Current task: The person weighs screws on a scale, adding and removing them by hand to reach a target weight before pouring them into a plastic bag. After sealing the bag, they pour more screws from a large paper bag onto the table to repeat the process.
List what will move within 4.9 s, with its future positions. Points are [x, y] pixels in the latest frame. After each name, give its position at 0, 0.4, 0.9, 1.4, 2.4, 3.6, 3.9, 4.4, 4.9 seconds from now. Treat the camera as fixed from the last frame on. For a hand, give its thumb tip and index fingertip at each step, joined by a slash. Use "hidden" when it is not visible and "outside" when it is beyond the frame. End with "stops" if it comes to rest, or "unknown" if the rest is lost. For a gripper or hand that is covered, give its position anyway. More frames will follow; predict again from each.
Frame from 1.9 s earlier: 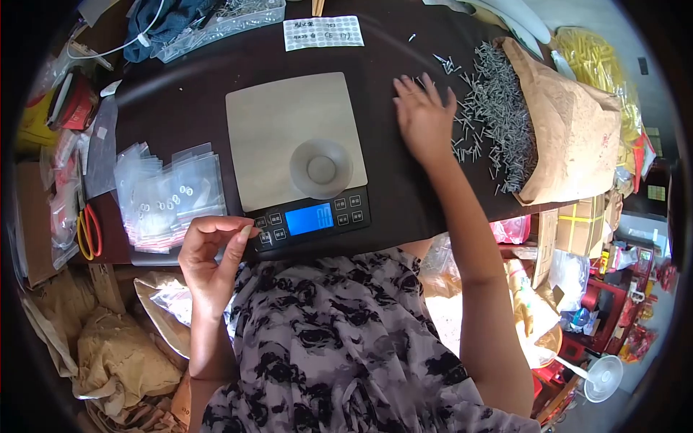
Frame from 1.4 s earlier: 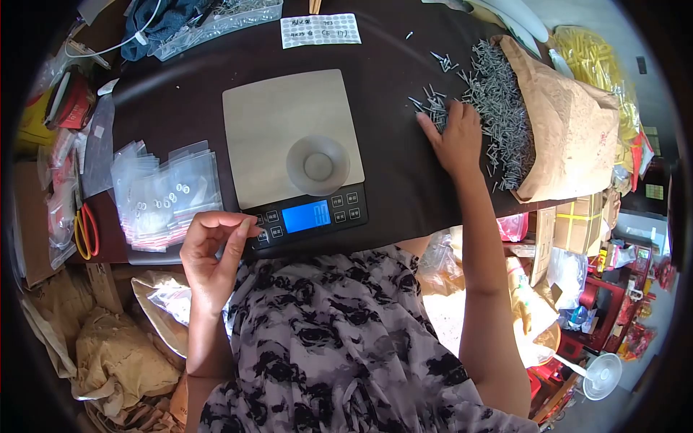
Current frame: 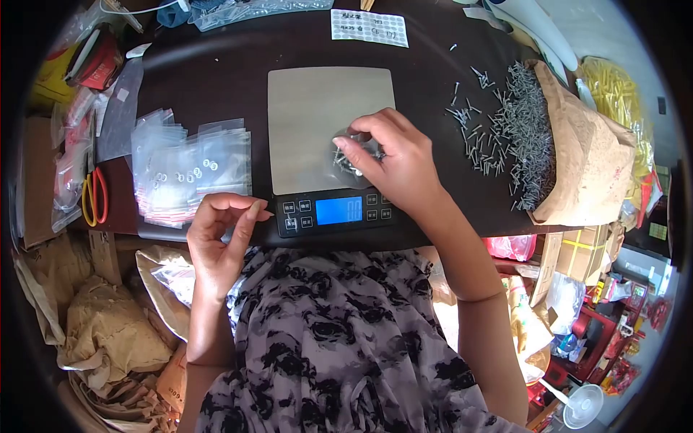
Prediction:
small translucent plastic cup: [353, 158] [353, 158] [353, 158] [353, 158] [353, 158] [370, 192] [384, 187] [372, 142] [372, 142]
clear zip bag: [225, 165] [225, 165] [235, 158] [239, 164] [339, 241] [331, 212] [333, 210] [348, 241] [355, 254]
handful of screws: [349, 158] [350, 159] [350, 159] [350, 159] [350, 159] [370, 189] [361, 211] [348, 246] [329, 210]
left hand: [252, 211]/[247, 202] [229, 206]/[225, 194] [226, 193]/[228, 171] [229, 195]/[230, 185] [338, 258]/[327, 252] [328, 236]/[334, 227] [327, 237]/[337, 228] [334, 266]/[335, 248] [333, 271]/[329, 266]
right hand: [342, 136]/[356, 133] [462, 104]/[458, 106] [445, 130]/[414, 131] [366, 149]/[351, 125] [333, 238]/[325, 227] [376, 215]/[356, 169] [383, 204]/[362, 161] [374, 234]/[385, 223] [346, 297]/[380, 266]

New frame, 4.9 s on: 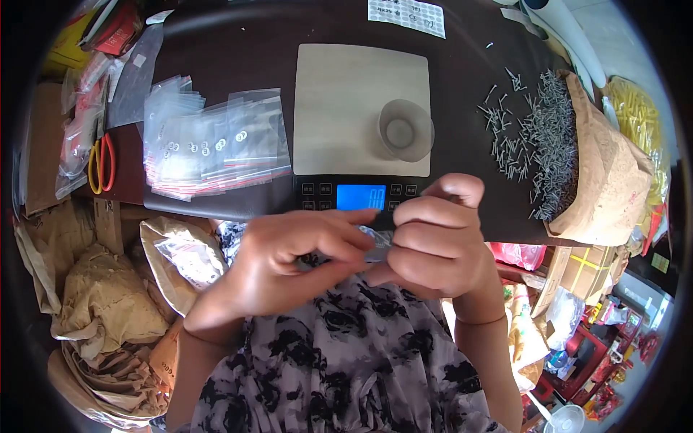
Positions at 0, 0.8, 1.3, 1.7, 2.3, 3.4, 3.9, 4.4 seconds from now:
clear zip bag: [377, 247] [320, 112] [320, 112] [323, 113] [367, 250] [397, 277] [475, 292] hidden
handful of screws: [353, 197] [329, 143] [329, 143] [329, 144] hidden [380, 264] hidden hidden
handful of screws: hidden hidden hidden [536, 123] [416, 120] [404, 135] stops
left hand: [354, 263]/[351, 258] [250, 110]/[238, 80] [238, 135]/[231, 111] [303, 107]/[288, 83] [335, 266]/[350, 259] [384, 299]/[392, 292] [462, 332]/[475, 321] [320, 234]/[323, 222]
right hand: [365, 293]/[406, 263] [540, 123]/[551, 130] [520, 118]/[535, 122] [528, 124]/[529, 115] [411, 122]/[408, 108] [436, 194]/[442, 180] [511, 167]/[502, 167] [452, 133]/[446, 138]

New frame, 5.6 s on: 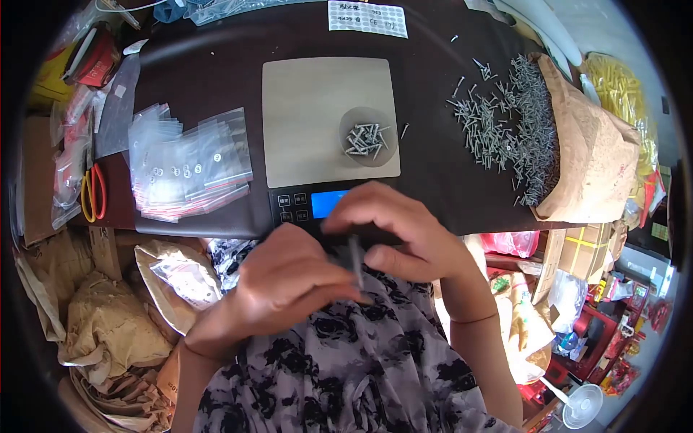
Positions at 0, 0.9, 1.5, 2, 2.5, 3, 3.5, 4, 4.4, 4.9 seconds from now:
small translucent plastic cup: [368, 136] [368, 142] [384, 166] [363, 135] stops
clear zip bag: [355, 263] [342, 234] [339, 211] [347, 221] [350, 242] [444, 269] hidden hidden hidden hidden
handful of screws: [366, 140] [369, 142] [357, 182] [344, 225] [348, 240] hidden hidden hidden hidden hidden
handful of screws: hidden hidden hidden hidden hidden hidden [489, 141] [478, 130] [364, 135] [356, 140]
left hand: [353, 291]/[346, 278] [343, 269]/[340, 258] [337, 243]/[342, 236] [336, 237]/[331, 224] [348, 256]/[337, 249] [312, 238]/[307, 230] [269, 214]/[262, 206] [266, 213]/[259, 206] [254, 208]/[249, 197] [216, 184]/[221, 173]
right hand: [364, 262]/[342, 230] [357, 175]/[380, 114] [391, 182]/[375, 128] [373, 217]/[380, 206] [355, 260]/[387, 248] [455, 231]/[456, 237] [476, 153]/[489, 130] [478, 138]/[476, 121] [390, 139]/[383, 120] [459, 147]/[459, 137]

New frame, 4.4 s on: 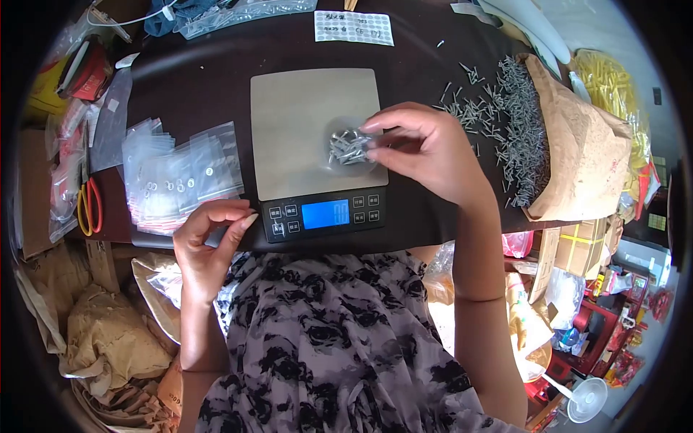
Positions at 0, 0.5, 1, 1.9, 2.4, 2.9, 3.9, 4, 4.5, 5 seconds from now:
small translucent plastic cup: [349, 145] [349, 145] [349, 145] [349, 145] [349, 145] [349, 145] [349, 145] [349, 145] [349, 145] [360, 227]
clear zip bag: [215, 166] [215, 170] [227, 184] [243, 199] [254, 208] [296, 249] [373, 259] [327, 256] [317, 223] [324, 224]
handful of screws: [350, 146] [343, 151] [343, 151] [343, 151] [343, 151] [343, 151] [343, 151] [343, 151] [343, 151] [333, 186]
left hand: [246, 221]/[241, 210] [209, 197]/[213, 187] [195, 197]/[197, 187] [215, 212]/[220, 199] [226, 221]/[231, 214] [297, 262]/[289, 243] [338, 275]/[318, 274] [320, 267]/[297, 272] [318, 252]/[315, 252] [328, 251]/[335, 239]
right hand: [376, 150]/[368, 131] [446, 153]/[446, 143] [406, 143]/[411, 137] [340, 151]/[347, 138] [474, 108]/[465, 100] [433, 123]/[414, 124] [370, 205]/[375, 218] [401, 158]/[404, 170] [348, 180]/[363, 119] [372, 244]/[333, 215]

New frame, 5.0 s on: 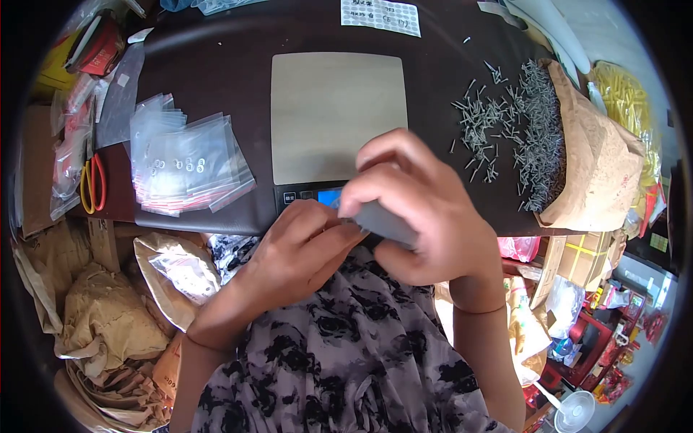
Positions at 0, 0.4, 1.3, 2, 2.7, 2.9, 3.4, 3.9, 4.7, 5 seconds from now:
small translucent plastic cup: [384, 220] [379, 145] stops
clear zip bag: [344, 214] [349, 210] [382, 276] hidden hidden hidden hidden hidden hidden hidden
clear zip bag: [224, 160] [224, 160] [224, 160] [224, 160] [224, 160] [224, 160] [224, 160] [224, 160] [238, 150] [235, 148]
handful of screws: [356, 175] [344, 211] hidden hidden hidden hidden hidden hidden hidden hidden
handful of screws: hidden hidden hidden hidden [492, 119] [512, 111] [455, 112] [363, 152] stops
left hand: [346, 243]/[355, 230] [328, 235]/[334, 230] [366, 289]/[359, 283] [331, 252]/[319, 247] [311, 237]/[303, 237] [311, 234]/[300, 233] [304, 234]/[294, 231] [276, 218]/[268, 215] [229, 186]/[232, 173] [213, 184]/[218, 165]
right hand: [396, 239]/[359, 206] [386, 188]/[397, 133] [376, 306]/[406, 289] [468, 189]/[485, 177] [475, 110]/[495, 114] [516, 97]/[504, 104] [445, 79]/[432, 108] [438, 74]/[422, 119] [386, 153]/[384, 142] [397, 136]/[401, 131]

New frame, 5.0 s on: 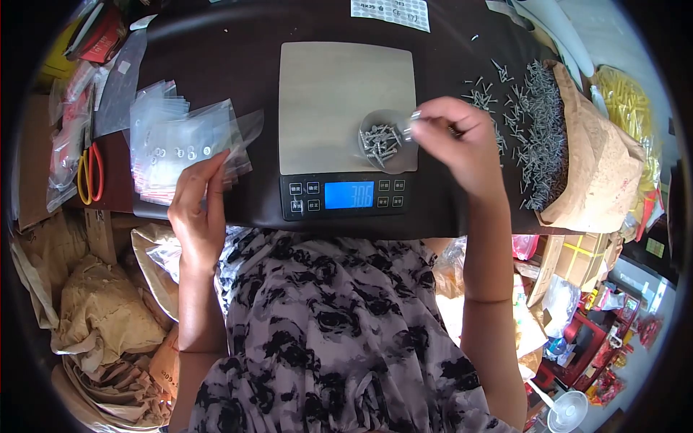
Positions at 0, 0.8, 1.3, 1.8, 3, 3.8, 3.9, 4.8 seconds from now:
small translucent plastic cup: [388, 141] [388, 141] [388, 141] [388, 141] [388, 141] [382, 140] [379, 139] [377, 123]
clear zip bag: [240, 136] [377, 190] [324, 198] [303, 204] [300, 206] [321, 200] [325, 203] [339, 182]
handful of screws: [379, 142] [379, 142] [379, 142] [379, 142] [379, 142] [379, 143] [379, 140] [342, 187]
left hand: [216, 173]/[223, 153] [371, 227]/[356, 212] [308, 222]/[287, 219] [295, 220]/[268, 223] [292, 227]/[268, 222] [304, 227]/[303, 229] [310, 223]/[317, 221] [334, 213]/[343, 204]
right hand: [409, 129]/[413, 124] [384, 175]/[382, 171] [379, 141]/[384, 131] [392, 135]/[395, 127] [487, 114]/[482, 123] [398, 130]/[389, 107] [404, 126]/[389, 105] [408, 107]/[401, 95]

